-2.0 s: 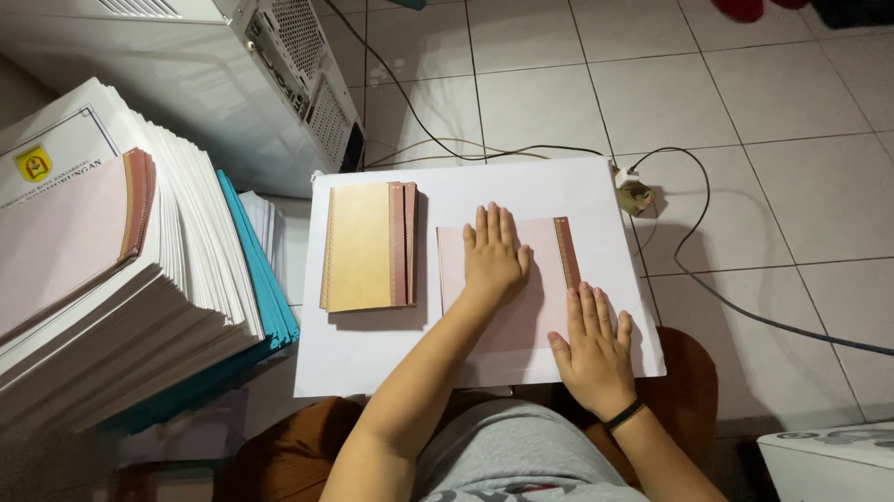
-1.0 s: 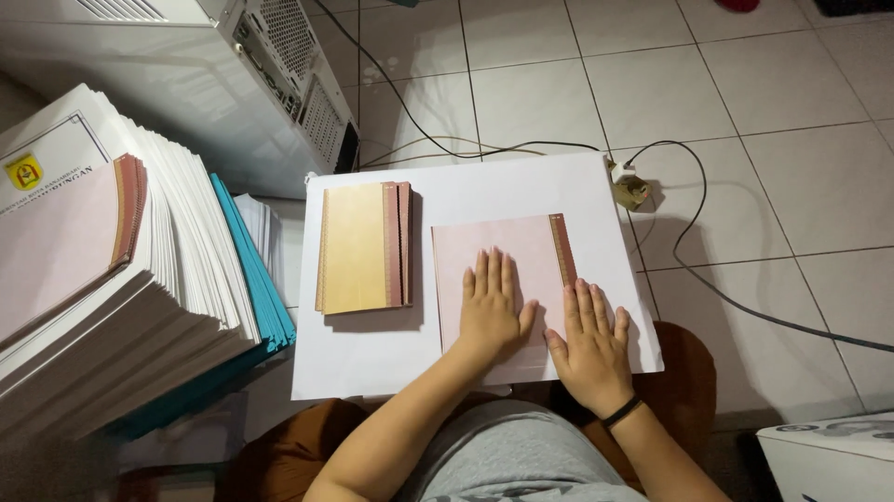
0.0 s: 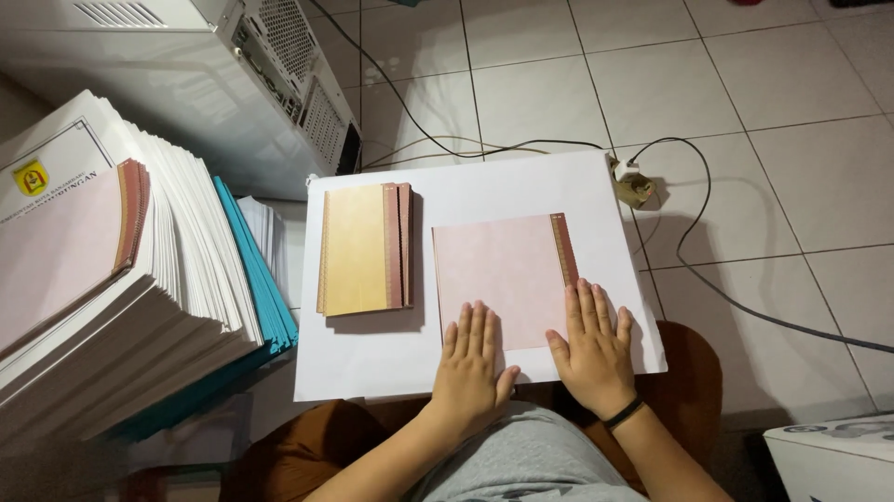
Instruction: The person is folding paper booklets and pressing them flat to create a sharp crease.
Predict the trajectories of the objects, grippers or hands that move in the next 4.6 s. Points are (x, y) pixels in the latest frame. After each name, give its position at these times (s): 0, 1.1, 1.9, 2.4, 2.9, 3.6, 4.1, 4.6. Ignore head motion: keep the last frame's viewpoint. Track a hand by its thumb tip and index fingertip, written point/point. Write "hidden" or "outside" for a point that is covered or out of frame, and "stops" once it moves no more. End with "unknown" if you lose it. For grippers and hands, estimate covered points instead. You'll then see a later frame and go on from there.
left hand: (514, 367)/(488, 313) (490, 361)/(464, 310) (520, 342)/(504, 293) (511, 320)/(485, 276) (540, 301)/(520, 256) (509, 345)/(495, 298) (500, 347)/(476, 301) (414, 317)/(372, 290)
right hand: (551, 334)/(573, 287) (552, 335)/(574, 287) (549, 331)/(569, 287) (549, 331)/(569, 287) (551, 332)/(570, 288) (553, 337)/(577, 293) (556, 335)/(560, 299) (418, 299)/(436, 267)

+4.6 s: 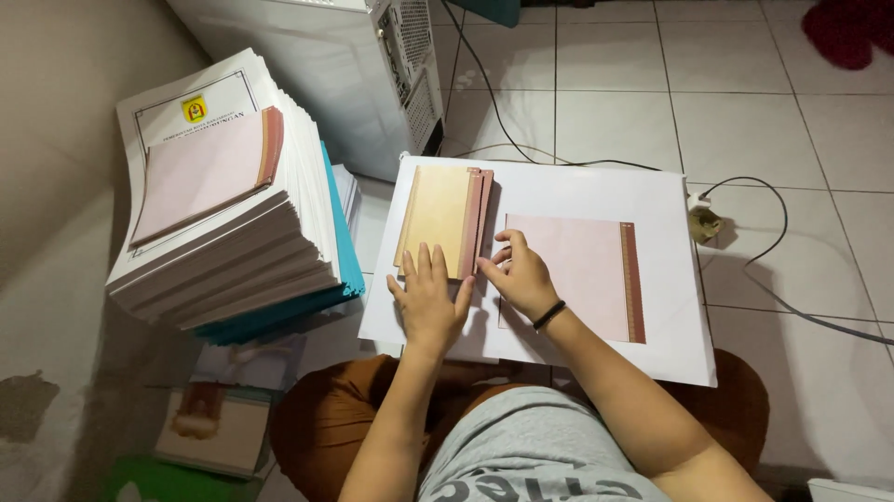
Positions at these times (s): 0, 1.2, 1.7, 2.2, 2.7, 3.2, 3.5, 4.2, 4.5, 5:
yellow and pink folded booklet: (441, 222) (558, 268) stops
left hand: (473, 278)/(438, 250) (523, 292)/(524, 258) (539, 287)/(521, 247) stops
right hand: (479, 263)/(498, 240) (608, 293)/(608, 275) (538, 240)/(550, 212) (569, 356)/(570, 311) (546, 295)/(556, 257) (549, 324)/(549, 283) (613, 349)/(624, 309) (544, 253)/(556, 221) (567, 349)/(570, 305) (551, 328)/(551, 287)

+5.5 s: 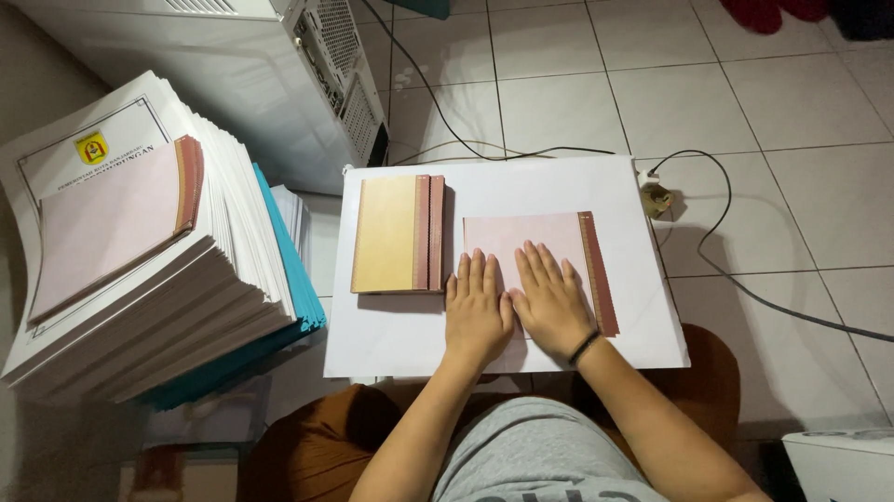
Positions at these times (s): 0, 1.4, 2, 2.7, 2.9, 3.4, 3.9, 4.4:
left hand: (506, 296)/(490, 260) (506, 296)/(491, 260) (507, 296)/(491, 259) (515, 299)/(491, 259) (520, 297)/(487, 259) (555, 237)/(527, 206) (524, 328)/(503, 286) (548, 278)/(527, 239)
right hand: (514, 292)/(518, 253) (536, 349)/(532, 305) (521, 314)/(521, 274) (550, 330)/(554, 290) (575, 312)/(587, 274) (580, 311)/(591, 274) (574, 306)/(585, 270) (574, 305)/(586, 269)

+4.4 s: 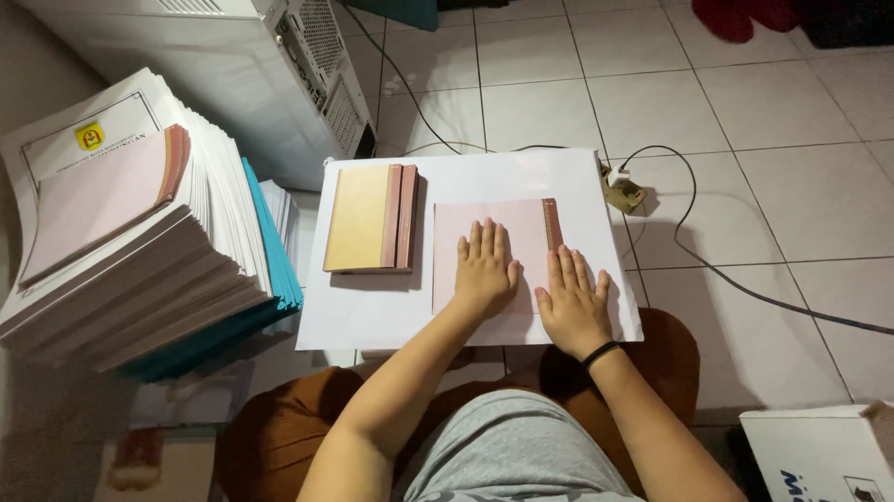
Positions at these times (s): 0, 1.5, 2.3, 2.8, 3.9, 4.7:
left hand: (516, 264)/(498, 228) (517, 233)/(496, 203) (519, 299)/(498, 259) (522, 253)/(502, 220) (523, 219)/(500, 189) (505, 316)/(486, 274)

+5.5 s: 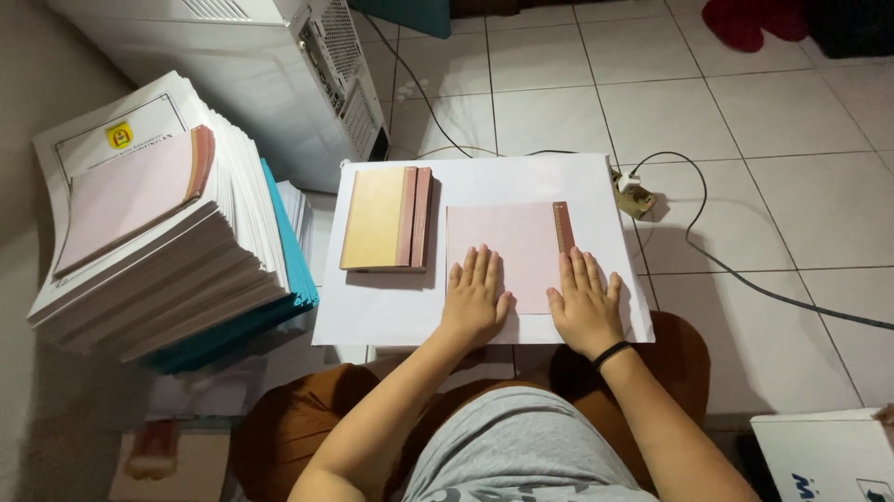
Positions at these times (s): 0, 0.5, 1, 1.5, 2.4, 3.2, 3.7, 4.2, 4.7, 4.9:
yellow and pink folded booklet: (379, 218) (379, 218) (379, 218) (379, 218) (445, 257) (506, 258) stops
left hand: (509, 294)/(493, 256) (486, 285)/(463, 250) (500, 296)/(497, 260) (473, 277)/(470, 252) (475, 319)/(448, 291) (442, 299)/(438, 281) (493, 275)/(470, 240) stops
right hand: (551, 289)/(563, 258) (547, 286)/(563, 254) (509, 296)/(517, 261) (513, 283)/(545, 253) (471, 287)/(472, 273) (568, 280)/(577, 259) (502, 242)/(506, 214) (502, 293)/(500, 257) (514, 327)/(516, 290) (497, 256)/(501, 227)

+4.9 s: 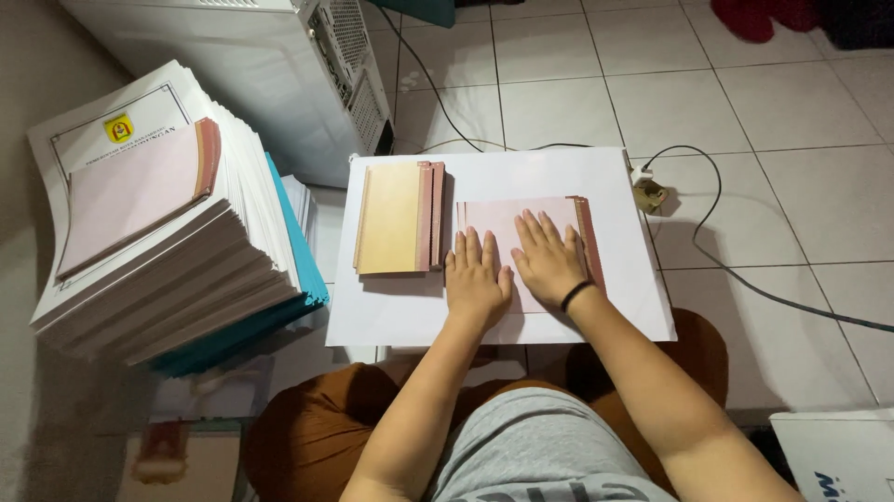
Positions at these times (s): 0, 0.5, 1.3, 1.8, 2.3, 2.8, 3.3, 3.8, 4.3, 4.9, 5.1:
right hand: (515, 251)/(518, 221) (521, 317)/(520, 277) (508, 234)/(518, 204) (538, 311)/(543, 273) (521, 297)/(522, 260) (509, 258)/(518, 225) (574, 321)/(585, 282) (506, 226)/(515, 197) (534, 314)/(536, 276) (518, 289)/(519, 254) (508, 227)/(518, 199)

